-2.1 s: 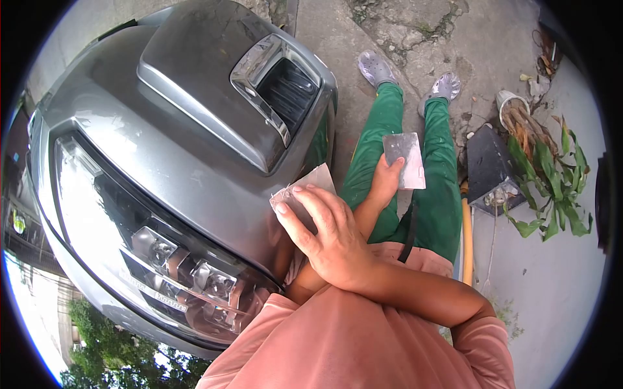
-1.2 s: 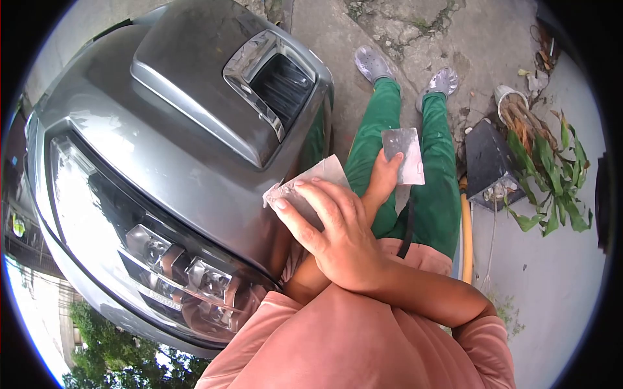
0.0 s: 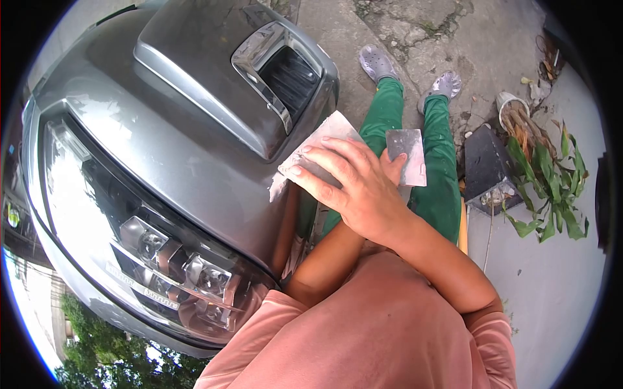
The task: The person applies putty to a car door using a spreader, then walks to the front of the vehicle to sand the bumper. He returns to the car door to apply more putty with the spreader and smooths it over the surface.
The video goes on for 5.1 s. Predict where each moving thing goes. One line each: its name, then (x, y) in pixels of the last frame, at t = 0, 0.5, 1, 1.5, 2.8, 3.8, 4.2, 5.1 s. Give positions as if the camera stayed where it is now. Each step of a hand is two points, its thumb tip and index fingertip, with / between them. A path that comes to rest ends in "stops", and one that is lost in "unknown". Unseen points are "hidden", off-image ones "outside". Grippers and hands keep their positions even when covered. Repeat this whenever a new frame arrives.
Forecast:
large metal putty spreader: (323, 151) (328, 151) (320, 163) (321, 176) (324, 211) hidden hidden hidden
right hand: (325, 195)/(295, 171) (324, 194)/(297, 170) (312, 208)/(286, 182) (327, 216)/(297, 194) (336, 241)/(311, 218) unknown

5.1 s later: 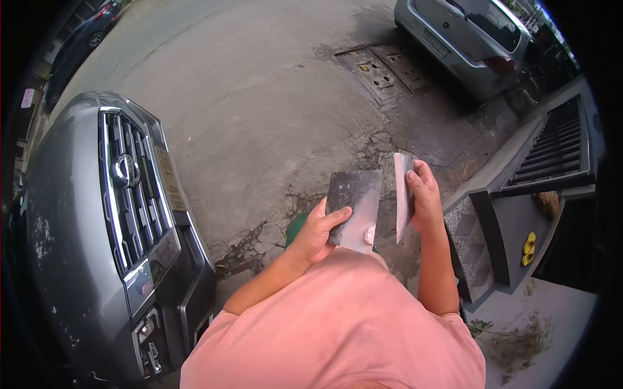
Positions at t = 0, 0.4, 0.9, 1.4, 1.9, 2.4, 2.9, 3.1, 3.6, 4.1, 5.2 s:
large metal putty spreader: (403, 193) (331, 119) (308, 65) (294, 37) (231, 6) (192, 10) (185, 13) (189, 16) (203, 20) (183, 65) (157, 113)
dark metal putty spreader: (353, 209) (280, 98) (248, 11) outside (208, 25) (183, 17) (176, 28) (177, 25) (170, 45) hidden (213, 116)
left hand: (349, 209)/(350, 194) (272, 96)/(277, 95) outside outside (203, 24)/(206, 28) (178, 17)/(180, 20) (174, 27)/(175, 31) (175, 24)/(176, 27) (168, 45)/(168, 48) (195, 88)/(196, 93) (211, 115)/(212, 119)
right hand: (408, 172)/(406, 164) (323, 106)/(326, 104) (307, 50)/(306, 52) (298, 35)/(297, 35) (229, 4)/(230, 1) (192, 9)/(188, 7) (193, 11)/(187, 7) (198, 16)/(185, 14) (202, 13)/(205, 18) (181, 65)/(181, 67) (163, 115)/(161, 115)

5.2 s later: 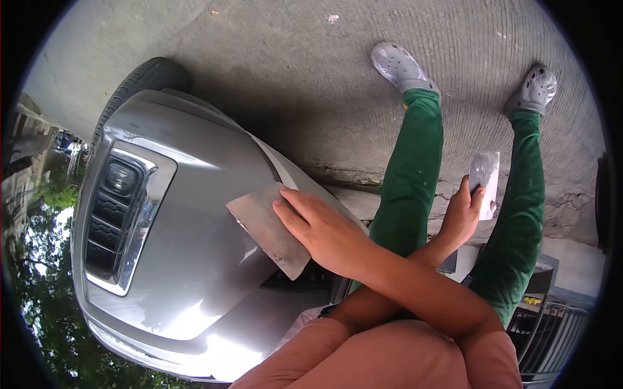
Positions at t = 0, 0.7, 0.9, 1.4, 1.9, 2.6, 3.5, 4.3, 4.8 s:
large metal putty spreader: (270, 230) (273, 217) (267, 214) (286, 163) (274, 266) (267, 236) (470, 96) (316, 169) (319, 168)
dark metal putty spreader: (484, 184) (480, 183) (480, 183) (479, 185) (480, 184) (481, 185) (468, 189) (468, 211) (466, 210)
left hand: (481, 189)/(475, 183) (477, 187)/(473, 182) (477, 187)/(473, 184) (477, 187)/(473, 183) (477, 185)/(471, 181) (479, 186)/(473, 182) (471, 186)/(469, 179) (463, 213)/(459, 208) (462, 211)/(457, 205)
right hand: (302, 227)/(279, 201) (307, 232)/(282, 197) (300, 221)/(279, 189) (294, 202)/(280, 148) (300, 277)/(268, 235) (300, 229)/(280, 207) (449, 133)/(450, 107) (309, 189)/(309, 169) (311, 189)/(308, 167)

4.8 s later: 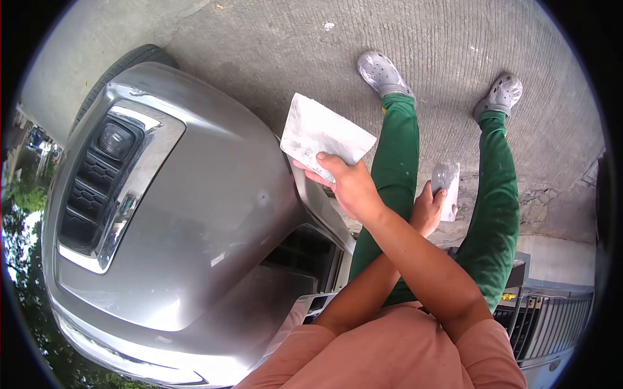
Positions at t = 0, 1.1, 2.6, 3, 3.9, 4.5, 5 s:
large metal putty spreader: (325, 138) (289, 160) (309, 123) (315, 128) (554, 135) (559, 179) hidden
dark metal putty spreader: (445, 190) (443, 188) (444, 192) (442, 194) (429, 211) (458, 232) (435, 223)
left hand: (442, 189)/(436, 187) (442, 190)/(435, 190) (441, 190)/(433, 186) (441, 194)/(434, 187) (424, 213)/(425, 205) (453, 233)/(456, 222) (428, 217)/(432, 207)
right hand: (320, 154)/(312, 140) (313, 172)/(294, 152) (296, 147)/(293, 138) (298, 152)/(289, 143) (549, 163)/(551, 148) (577, 170)/(577, 150) (332, 162)/(328, 155)

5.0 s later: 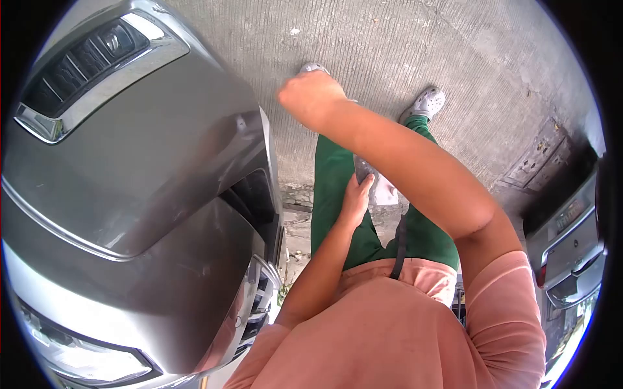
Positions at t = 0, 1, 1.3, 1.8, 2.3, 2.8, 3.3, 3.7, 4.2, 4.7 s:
large metal putty spreader: hidden hidden hidden hidden hidden hidden (503, 154) (571, 321) (550, 346) (560, 251)
dark metal putty spreader: (377, 181) (367, 188) (368, 189) (368, 190) (365, 198) (368, 192) (390, 190) (525, 327) hidden (577, 269)
left hand: (371, 174)/(372, 169) (363, 179)/(365, 176) (362, 179)/(365, 177) (362, 178)/(364, 174) (362, 177)/(364, 173) (364, 179)/(365, 174) (388, 191)/(387, 182) (526, 345)/(539, 309) unknown
right hand: (305, 105)/(299, 103) (277, 101)/(269, 99) (277, 102)/(268, 102) (275, 102)/(269, 101) (279, 108)/(275, 105) (289, 99)/(284, 99) (522, 153)/(522, 138) unknown

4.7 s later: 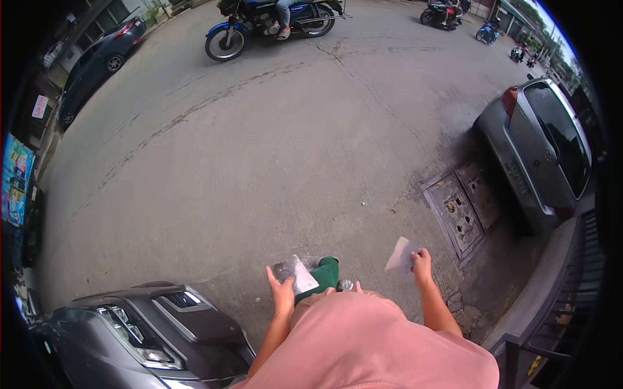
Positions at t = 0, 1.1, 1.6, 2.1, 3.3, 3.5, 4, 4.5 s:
large metal putty spreader: (401, 256) (207, 221) (248, 225) (216, 210) (229, 211) (240, 214) (237, 221) (230, 217)
dark metal putty spreader: (295, 275) (211, 185) (245, 150) (241, 210) (241, 204) (229, 197) (229, 203) (245, 215)
left hand: (288, 275)/(277, 265) (228, 219)/(225, 214) (257, 214)/(248, 219) (222, 209)/(216, 207) (258, 214)/(230, 215) (255, 209)/(226, 211) (255, 214)/(225, 216) (259, 217)/(232, 217)
right hand: (411, 254)/(412, 253) (221, 194)/(219, 197) (249, 147)/(245, 152) (258, 198)/(230, 205) (259, 193)/(239, 202) (252, 193)/(227, 198) (246, 195)/(224, 201) (259, 202)/(237, 210)

